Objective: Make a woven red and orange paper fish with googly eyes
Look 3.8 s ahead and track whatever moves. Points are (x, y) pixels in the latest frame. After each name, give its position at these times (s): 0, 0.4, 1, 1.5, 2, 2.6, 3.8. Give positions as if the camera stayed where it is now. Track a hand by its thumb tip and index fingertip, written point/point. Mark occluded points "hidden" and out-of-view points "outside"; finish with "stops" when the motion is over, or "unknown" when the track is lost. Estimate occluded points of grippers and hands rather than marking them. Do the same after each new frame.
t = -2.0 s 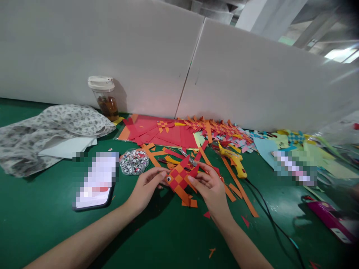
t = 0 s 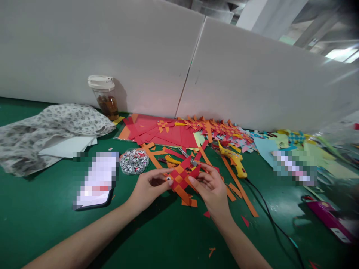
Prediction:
right hand: (191, 178)/(199, 166) (192, 177)/(199, 166) (187, 181)/(196, 166) stops

